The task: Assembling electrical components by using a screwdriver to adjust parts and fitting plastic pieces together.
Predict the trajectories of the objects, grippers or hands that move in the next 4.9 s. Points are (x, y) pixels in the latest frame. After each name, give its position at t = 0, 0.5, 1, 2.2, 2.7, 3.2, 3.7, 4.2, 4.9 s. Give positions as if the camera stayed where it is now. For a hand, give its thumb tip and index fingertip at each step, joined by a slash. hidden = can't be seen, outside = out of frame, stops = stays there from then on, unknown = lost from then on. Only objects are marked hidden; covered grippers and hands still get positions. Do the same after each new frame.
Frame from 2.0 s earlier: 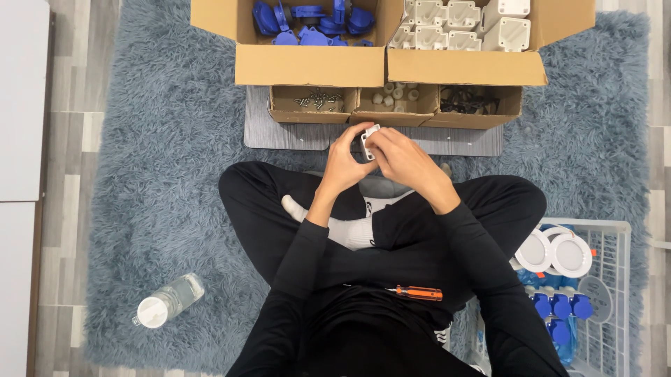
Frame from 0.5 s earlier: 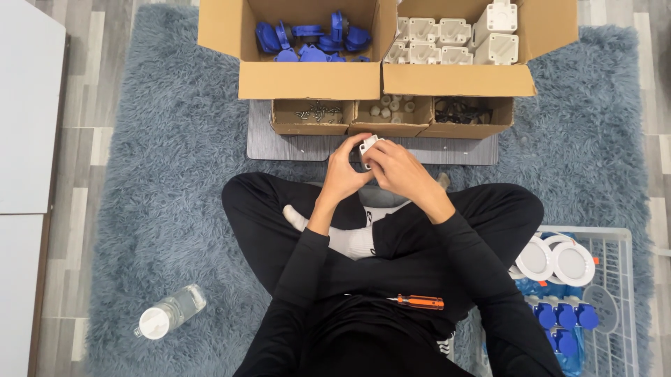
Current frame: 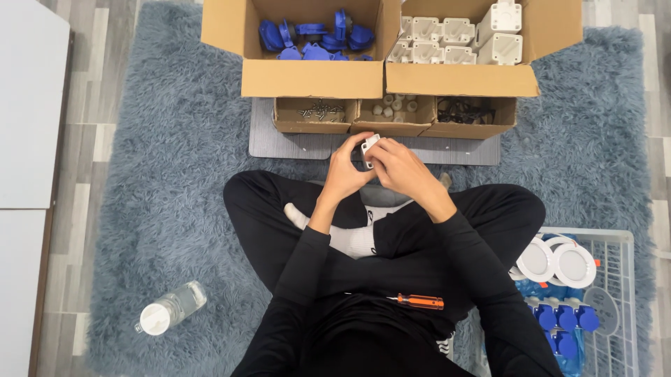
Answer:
right hand: (373, 160)/(370, 162) (373, 159)/(370, 162) (375, 159)/(372, 162) (376, 158)/(372, 160) (376, 159)/(372, 161) (377, 156)/(372, 158) (378, 156)/(374, 157) (395, 145)/(391, 141) (388, 143)/(382, 142)

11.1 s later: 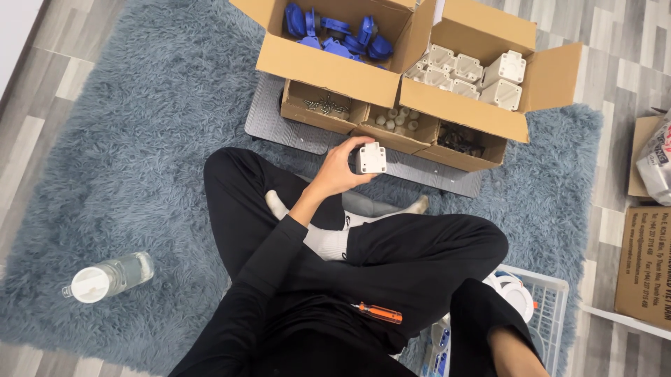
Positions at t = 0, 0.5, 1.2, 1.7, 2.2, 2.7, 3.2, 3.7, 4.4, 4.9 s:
white plastic socket housing: (371, 159) (370, 159) (364, 160) (364, 167) (363, 165) (365, 163) (368, 163) (368, 161) (363, 162) (358, 167)

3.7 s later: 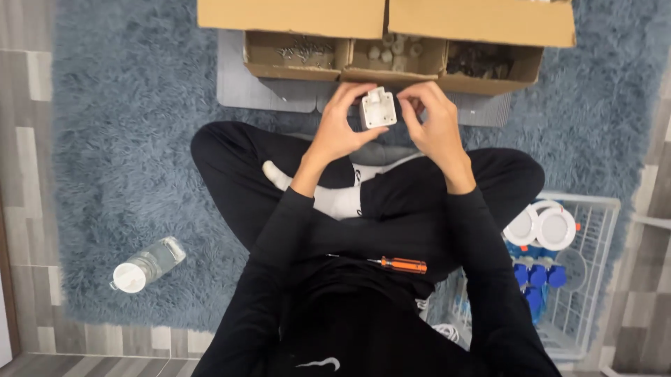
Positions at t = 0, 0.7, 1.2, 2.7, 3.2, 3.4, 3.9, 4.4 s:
white plastic socket housing: (377, 110) (371, 112) (366, 119) (358, 136) (368, 134) (374, 138) stops
left hand: (388, 132)/(376, 86) (382, 127)/(379, 85) (382, 134)/(375, 91) (333, 111)/(365, 118) (370, 159)/(362, 129) (372, 165)/(371, 140) (361, 136)/(370, 113) (366, 149)/(370, 113)
right hand: (403, 100)/(399, 96) (372, 102)/(368, 100) (369, 108)/(366, 108) (402, 111)/(397, 108) (400, 116)/(394, 110) (391, 137)/(383, 110) (375, 163)/(383, 121) (382, 160)/(391, 112)

